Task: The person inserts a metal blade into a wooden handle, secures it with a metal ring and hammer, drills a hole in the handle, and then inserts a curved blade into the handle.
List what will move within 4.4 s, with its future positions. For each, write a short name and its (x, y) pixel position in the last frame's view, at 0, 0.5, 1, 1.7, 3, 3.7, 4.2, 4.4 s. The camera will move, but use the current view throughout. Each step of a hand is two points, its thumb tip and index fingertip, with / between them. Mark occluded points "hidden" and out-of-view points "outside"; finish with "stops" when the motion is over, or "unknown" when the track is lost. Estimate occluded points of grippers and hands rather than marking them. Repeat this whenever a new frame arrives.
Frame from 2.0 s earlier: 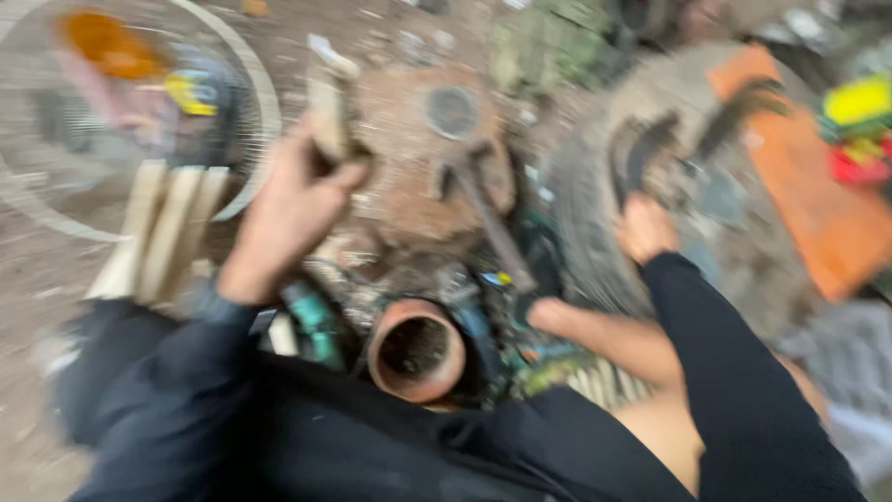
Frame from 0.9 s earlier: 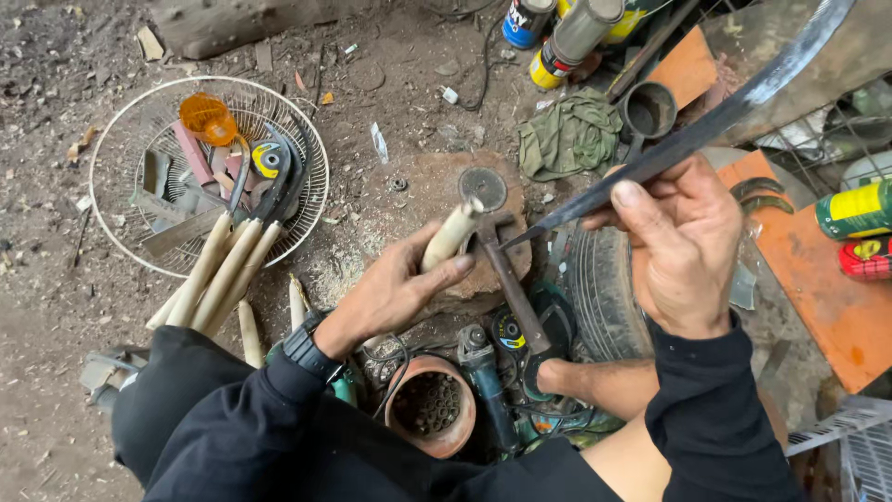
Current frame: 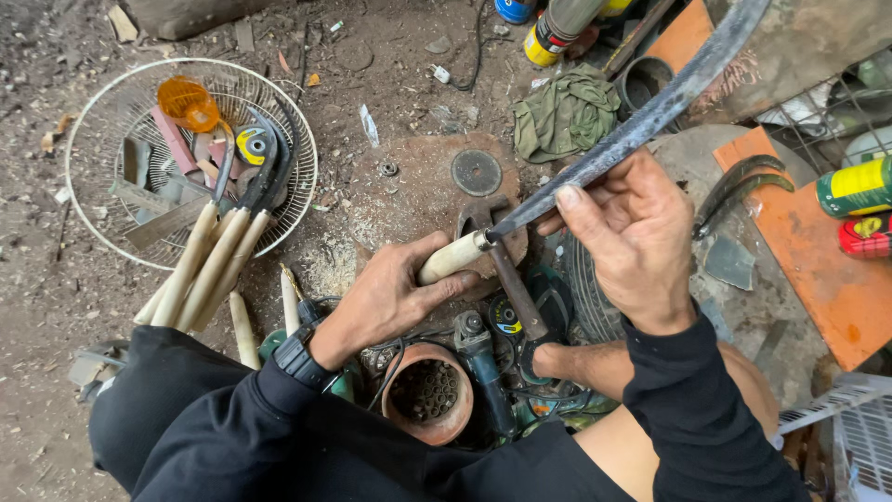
pale wooden handle with metal collar: (450, 259) (447, 258) (417, 254) (395, 290) (392, 296) (394, 295) (381, 302) (374, 316)
curved metal sickle blade: (662, 112) (624, 106) (397, 42) (256, 96) (248, 129) (272, 126) (223, 120) (227, 132)
left hand: (473, 282)/(462, 267) (472, 278)/(453, 263) (440, 211)/(430, 187) (205, 58)/(273, 73) (177, 64)/(215, 77) (213, 65)/(265, 85) (178, 82)/(267, 76) (189, 77)/(250, 92)
right hand: (569, 196)/(576, 175) (534, 201)/(533, 191) (419, 292)/(420, 237) (383, 332)/(390, 331) (401, 312)/(396, 317) (415, 290)/(378, 316) (384, 330)/(363, 320) (366, 345)/(351, 337)

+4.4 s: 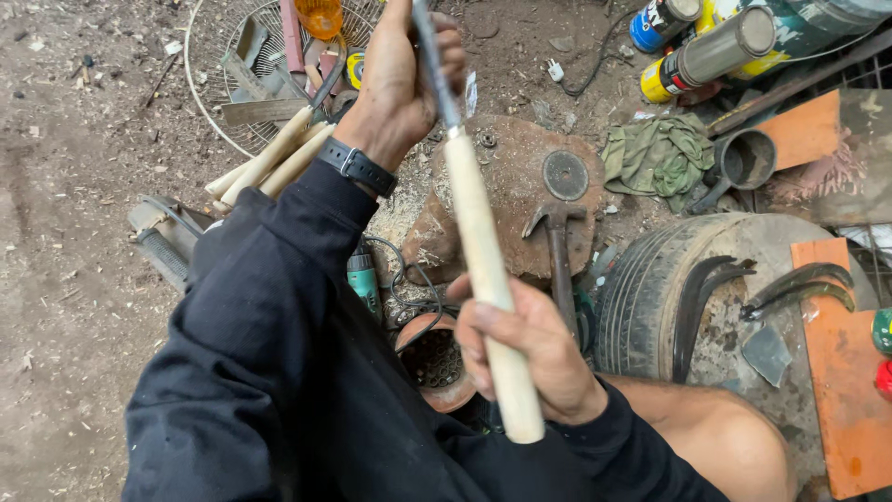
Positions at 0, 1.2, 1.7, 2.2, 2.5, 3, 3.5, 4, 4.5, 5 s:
pale wooden handle with metal collar: (491, 279) (475, 274) (476, 283) (488, 276) (486, 281) (490, 280) (513, 251) (542, 237) (540, 231) (535, 235)
curved metal sickle blade: (428, 49) (428, 83) (432, 85) (439, 88) (440, 83) (428, 53) (518, 12) (697, 85) (677, 84) (646, 79)
left hand: outside/(440, 20) outside/(408, 30) unknown
right hand: (479, 303)/(453, 289) (452, 317)/(461, 301) (460, 319)/(479, 305) (463, 322)/(471, 310) (460, 326)/(468, 315) (470, 307)/(460, 297) (484, 282)/(487, 268) (514, 238)/(520, 216) (502, 239)/(523, 226) (496, 242)/(519, 232)

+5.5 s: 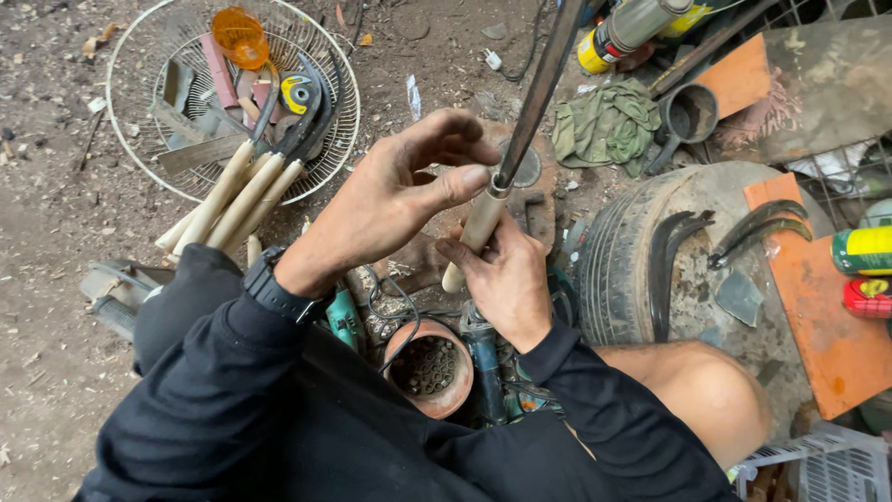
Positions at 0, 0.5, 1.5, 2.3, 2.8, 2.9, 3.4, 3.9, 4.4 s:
pale wooden handle with metal collar: (475, 231) (591, 98) (507, 225) (486, 229) (495, 226) (492, 229) (494, 241) (468, 263) (439, 287)
curved metal sickle blade: (546, 72) (740, 16) outside outside outside outside outside (399, 19) (346, 74)
left hand: (475, 172)/(483, 127) (433, 128)/(433, 132) (463, 126)/(474, 126) (398, 95)/(437, 125) (434, 118)/(450, 126) (464, 141)/(469, 133) (474, 160)/(481, 129) (359, 55)/(426, 77) outside/(364, 36)
right hand: (440, 244)/(464, 228) (526, 126)/(546, 120) (512, 194)/(488, 195) (484, 238)/(470, 208) (490, 247)/(480, 209) (486, 251)/(478, 209) (462, 264)/(472, 227) (435, 286)/(448, 265) (416, 309)/(424, 290)

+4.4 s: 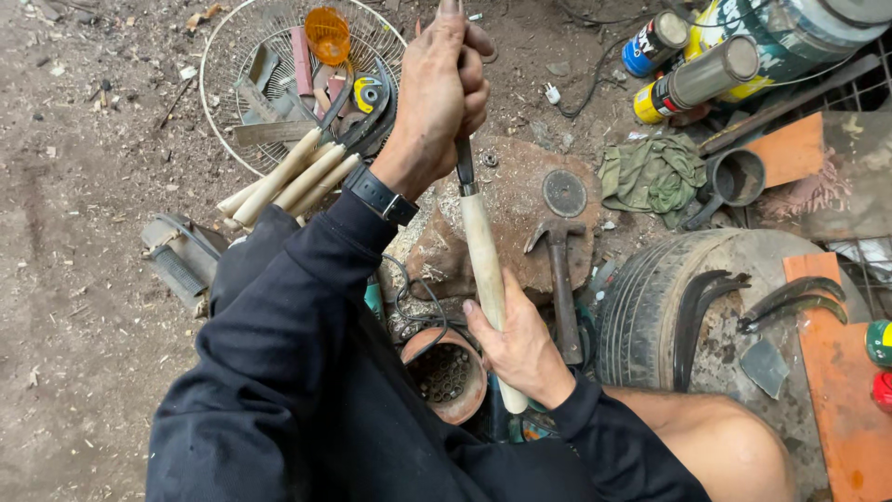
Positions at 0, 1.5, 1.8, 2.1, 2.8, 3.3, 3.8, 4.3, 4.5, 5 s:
pale wooden handle with metal collar: (491, 293) (555, 242) (556, 240) (526, 244) (520, 227) (532, 198) (534, 187) (495, 176) (377, 157) (309, 174)
curved metal sickle blade: (457, 84) (556, 108) (551, 107) (554, 55) (570, 52) (638, 83) (589, 215) (607, 67) (445, 19) (354, 90)
left hand: (441, 7)/(479, 54) (513, 141)/(517, 136) (513, 146)/(517, 140) (526, 156)/(529, 143) (533, 190)/(539, 155) (538, 208)/(549, 162) (536, 209)/(550, 179) (513, 170)/(520, 136) (422, 74)/(432, 46) (327, 153)/(323, 137)
right hand: (467, 309)/(476, 293) (565, 233)/(512, 231) (571, 235)/(514, 230) (533, 256)/(510, 238) (502, 274)/(519, 235) (508, 273)/(526, 234) (508, 279)/(525, 245) (499, 287)/(511, 254) (493, 296)/(502, 265) (491, 298)/(495, 271)

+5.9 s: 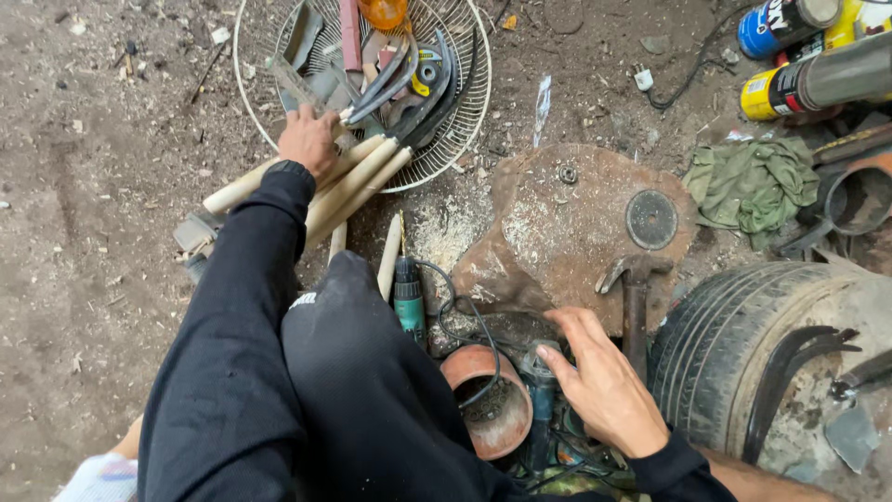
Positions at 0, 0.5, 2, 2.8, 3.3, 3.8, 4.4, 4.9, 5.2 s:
pale wooden handle with metal collar: (279, 167) (284, 182) (306, 156) stops
curved metal sickle blade: (387, 77) (387, 73) (422, 80) stops
pale wooden handle with tapered tip: (389, 258) (389, 258) (389, 258) (389, 258) (377, 269) (604, 232) (612, 285) (596, 315) (592, 312)
left hand: (334, 144)/(336, 121) (335, 138)/(337, 125) (532, 288)/(533, 277) (389, 228)/(385, 218) (382, 231)/(369, 220) (531, 220)/(535, 163) (593, 277)/(600, 245) (615, 269)/(590, 250) (616, 269)/(594, 248)
right hand: (543, 348)/(550, 315) (554, 356)/(558, 320) (772, 358)/(785, 354) (667, 361)/(670, 334) (655, 356)/(661, 331) (628, 316)/(632, 302) (487, 387)/(482, 372) (483, 379)/(484, 369) (481, 382)/(483, 369)

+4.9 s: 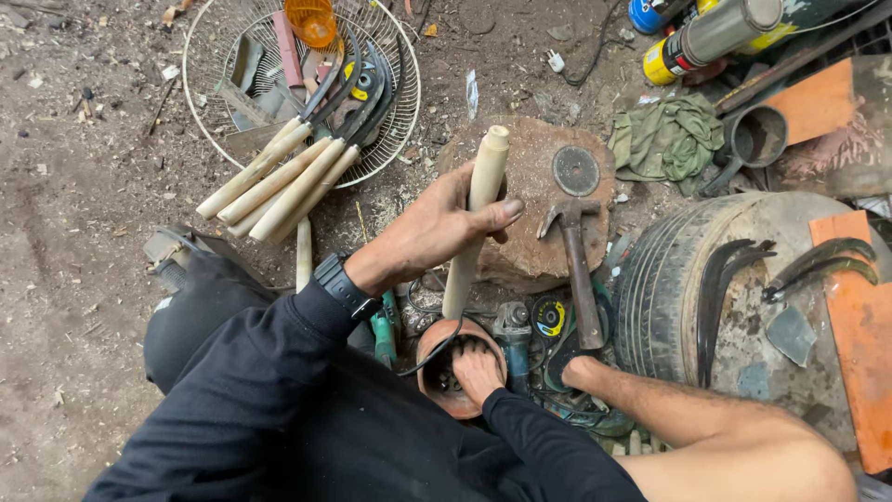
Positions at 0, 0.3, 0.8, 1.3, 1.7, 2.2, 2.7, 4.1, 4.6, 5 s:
pale wooden handle with tapered tip: (474, 223) (474, 223) (498, 196) (501, 251) (503, 254) (494, 263) (500, 260) (487, 270) (542, 220) (560, 177)
small metal ring: hidden hidden (515, 316) (600, 248) (594, 249) (591, 255) (591, 253) (592, 268) (539, 209) (557, 150)
claw hammer: (578, 272) (578, 272) (578, 272) (578, 272) (578, 272) (578, 272) (578, 272) (578, 272) (578, 272) (586, 249)
left hand: (521, 207)/(507, 200) (523, 208)/(510, 198) (518, 218)/(510, 190) (536, 262)/(539, 235) (530, 267)/(536, 242) (519, 271)/(524, 251) (519, 267)/(535, 248) (524, 279)/(531, 258) (555, 239)/(547, 226) (580, 185)/(564, 187)
right hand: (463, 361)/(464, 352) (462, 365)/(462, 352) (528, 334)/(515, 315) (608, 261)/(602, 234) (597, 264)/(598, 239) (593, 266)/(591, 244) (588, 269)/(591, 239) (593, 273)/(592, 258) (601, 241)/(617, 201) (572, 269)/(591, 251)

